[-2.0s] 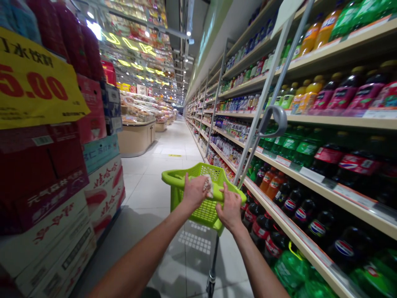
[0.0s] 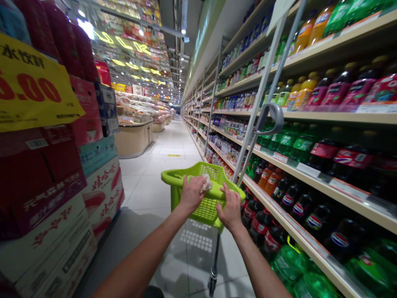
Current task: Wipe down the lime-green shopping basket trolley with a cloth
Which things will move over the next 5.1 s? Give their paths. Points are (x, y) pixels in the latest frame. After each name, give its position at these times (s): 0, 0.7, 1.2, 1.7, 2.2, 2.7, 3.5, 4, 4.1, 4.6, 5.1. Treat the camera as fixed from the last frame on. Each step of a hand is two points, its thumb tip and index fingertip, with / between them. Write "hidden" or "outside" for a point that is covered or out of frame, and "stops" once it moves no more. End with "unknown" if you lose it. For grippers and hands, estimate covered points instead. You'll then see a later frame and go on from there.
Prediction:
small white cloth: (205, 183) (218, 189) (213, 183) (219, 185) (215, 182) (219, 184) (221, 185) (212, 182) (218, 185) (221, 188) (186, 176)
left hand: (202, 187)/(205, 178) (214, 194)/(219, 186) (212, 189)/(216, 181) (217, 192)/(221, 183) (213, 190)/(216, 181) (216, 191)/(220, 182) (218, 192)/(221, 182) (209, 187)/(212, 178) (212, 190)/(216, 181) (214, 193)/(219, 184) (186, 179)/(187, 174)
right hand: (220, 202)/(224, 182) (229, 198)/(231, 184) (226, 202)/(232, 184) (228, 204)/(235, 185) (227, 206)/(234, 186) (229, 208)/(235, 187) (226, 209)/(233, 188) (228, 209)/(235, 188) (229, 209)/(235, 188) (231, 208)/(236, 189) (233, 207)/(237, 189)

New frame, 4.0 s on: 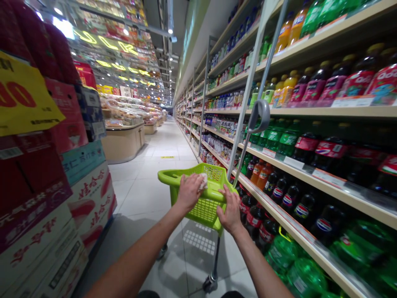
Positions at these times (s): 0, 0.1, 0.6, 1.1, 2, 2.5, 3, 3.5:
lime-green shopping trolley: (198, 195) (198, 196) (198, 196) (199, 197) (201, 199) (193, 204) (190, 213) (189, 223)
small white cloth: (203, 180) (208, 183) (211, 186) (176, 177) (188, 196) (220, 207) (222, 222) (219, 217)
left hand: (199, 186)/(202, 177) (202, 189)/(207, 179) (205, 192)/(209, 182) (177, 180)/(178, 175) (187, 199)/(189, 195) (219, 217)/(218, 205) (218, 233)/(220, 215) (215, 228)/(219, 216)
right hand: (219, 206)/(224, 185) (220, 206)/(225, 185) (222, 205)/(225, 186) (224, 203)/(226, 186) (215, 199)/(217, 187) (225, 201)/(220, 192) (239, 211)/(232, 199) (242, 223)/(237, 219)

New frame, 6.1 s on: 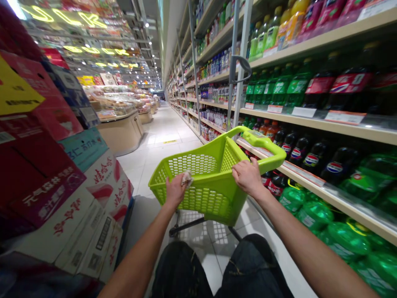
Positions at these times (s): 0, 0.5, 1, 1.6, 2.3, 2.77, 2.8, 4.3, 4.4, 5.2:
lime-green shopping trolley: (205, 180) (207, 180) (208, 182) (214, 182) (211, 183) (212, 183) (212, 183) (211, 177) stops
small white cloth: (187, 178) (187, 180) (171, 182) (158, 186) (196, 182) (192, 182) (199, 182) (200, 182) (199, 182) (238, 169)
left hand: (190, 181)/(191, 175) (186, 183)/(188, 176) (171, 187)/(173, 180) (161, 190)/(160, 183) (190, 188)/(194, 179) (189, 186)/(190, 179) (193, 187)/(195, 179) (199, 194)/(200, 180) (199, 193)/(199, 178) (199, 194)/(202, 180)
right hand: (233, 169)/(233, 173) (234, 171)/(233, 174) (238, 171)/(236, 174) (243, 170)/(242, 173) (245, 170)/(243, 173) (244, 172)/(240, 172) (243, 172)/(240, 172) (200, 186)/(199, 179) (200, 184)/(198, 180) (242, 176)/(234, 170)

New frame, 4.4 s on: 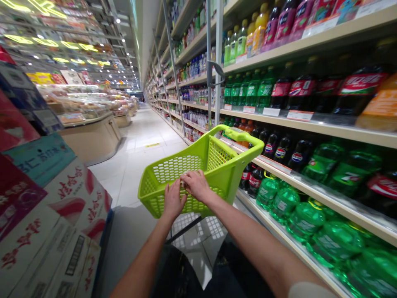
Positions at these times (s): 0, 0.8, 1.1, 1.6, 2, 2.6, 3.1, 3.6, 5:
small white cloth: (182, 183) (218, 166) (248, 160) (246, 156) (236, 162) (216, 171) (193, 182) (160, 197) (205, 197)
left hand: (184, 194)/(182, 179) (183, 195)/(185, 181) (184, 195)/(185, 180) (183, 194)/(185, 180) (183, 196)/(185, 180) (171, 200)/(171, 184) (158, 205)/(157, 189) (139, 214)/(145, 195) (173, 203)/(176, 184)
right hand: (183, 184)/(181, 180) (222, 172)/(215, 167) (251, 168)/(244, 160) (250, 168)/(243, 157) (238, 174)/(231, 165) (218, 185)/(207, 178) (194, 196)/(183, 192) (157, 213)/(151, 211) (203, 202)/(194, 199)

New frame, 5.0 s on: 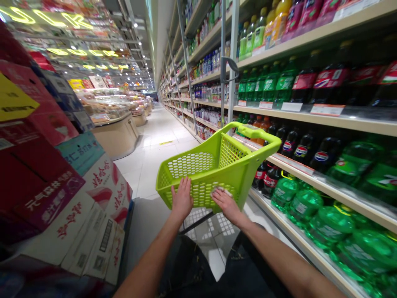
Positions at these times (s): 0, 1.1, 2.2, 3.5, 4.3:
small white cloth: (219, 192) (244, 159) (254, 144) (245, 150) (213, 168)
left hand: (189, 196)/(191, 179) (212, 188)/(212, 172) (208, 191)/(205, 173) (188, 193)/(185, 177) (194, 200)/(191, 184)
right hand: (217, 197)/(208, 194) (246, 174)/(237, 167) (254, 153)/(244, 148) (248, 158)/(238, 153) (217, 175)/(208, 171)

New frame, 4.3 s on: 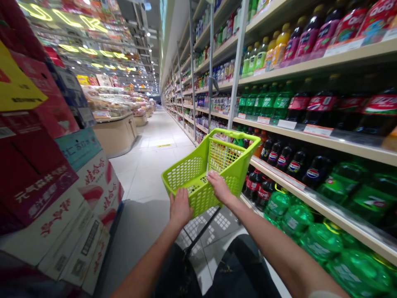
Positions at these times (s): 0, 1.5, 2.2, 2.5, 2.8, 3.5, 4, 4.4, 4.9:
small white cloth: (210, 175) (211, 188) (203, 204) (216, 190) (222, 203) (232, 193) (225, 196) (201, 198) (200, 202)
left hand: (189, 206)/(187, 189) (190, 200)/(197, 191) (188, 203)/(197, 191) (190, 202)/(197, 191) (192, 202)/(198, 190) (200, 206)/(206, 191) (194, 205)/(197, 189) (187, 206)/(190, 190) (185, 207)/(190, 191)
right hand: (214, 183)/(205, 178) (212, 198)/(205, 190) (206, 216)/(198, 211) (218, 208)/(210, 200) (225, 213)/(216, 205) (235, 206)/(228, 196) (229, 208)/(221, 197) (203, 210)/(196, 204) (200, 211)/(193, 206)

